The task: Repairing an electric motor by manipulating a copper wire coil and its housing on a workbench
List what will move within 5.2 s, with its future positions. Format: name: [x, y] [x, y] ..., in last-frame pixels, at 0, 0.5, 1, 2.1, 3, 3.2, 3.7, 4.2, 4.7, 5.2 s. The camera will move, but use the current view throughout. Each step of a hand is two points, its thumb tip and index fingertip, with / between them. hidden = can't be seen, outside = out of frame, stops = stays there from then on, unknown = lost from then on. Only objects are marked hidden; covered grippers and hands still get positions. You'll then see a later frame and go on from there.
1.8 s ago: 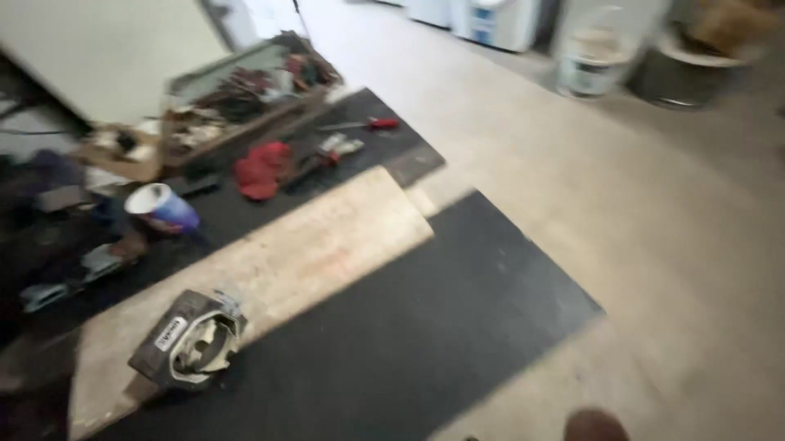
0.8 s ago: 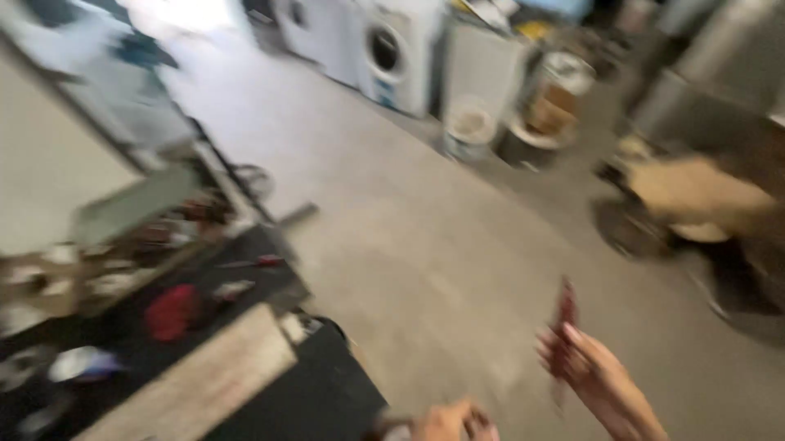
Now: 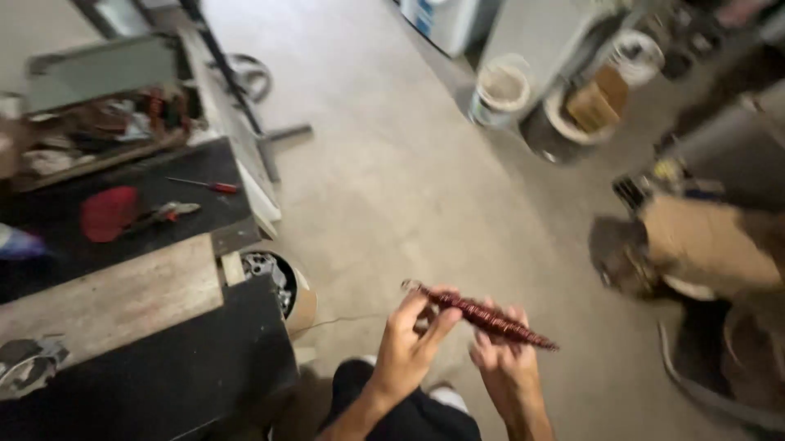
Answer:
copper wire coil: [486, 318] [494, 369] outside outside outside outside outside outside outside outside
left hand: [457, 313]/[458, 299] [496, 385]/[481, 368] outside outside outside outside outside outside outside outside
right hand: [506, 350]/[508, 314] [505, 386]/[498, 352] outside outside outside outside outside outside outside outside

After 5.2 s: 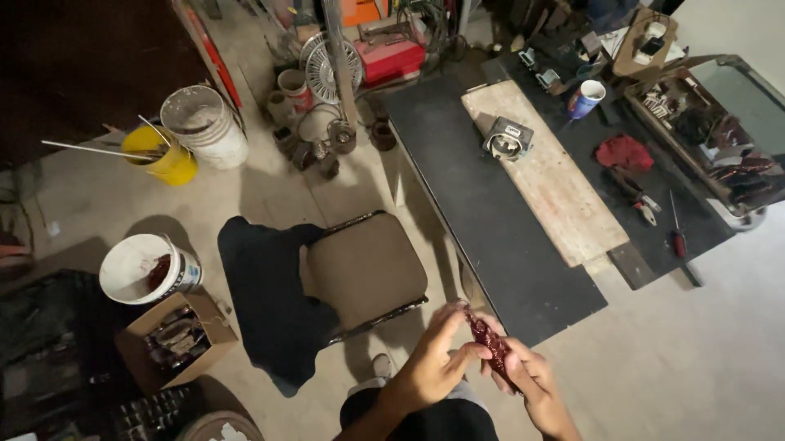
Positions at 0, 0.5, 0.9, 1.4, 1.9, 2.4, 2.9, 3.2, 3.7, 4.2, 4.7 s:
copper wire coil: [489, 342] [541, 316] [554, 300] [557, 276] [520, 223] [486, 197] [487, 188] [485, 181] [497, 180] [499, 184] [516, 172]
left hand: [485, 347]/[481, 315] [549, 321]/[542, 301] [550, 304]/[538, 289] [549, 269]/[551, 252] [515, 211]/[519, 199] [482, 199]/[491, 174] [484, 184]/[487, 178] [482, 186]/[488, 174] [493, 186]/[486, 174] [488, 193]/[481, 184] [516, 172]/[513, 167]
right hand: [508, 356]/[483, 350] [554, 337]/[538, 324] [576, 324]/[560, 302] [580, 275]/[551, 299] [543, 221]/[513, 256] [503, 208]/[481, 216] [504, 198]/[483, 214] [503, 189]/[486, 197] [504, 190]/[499, 185] [509, 190]/[512, 183] [527, 183]/[516, 174]

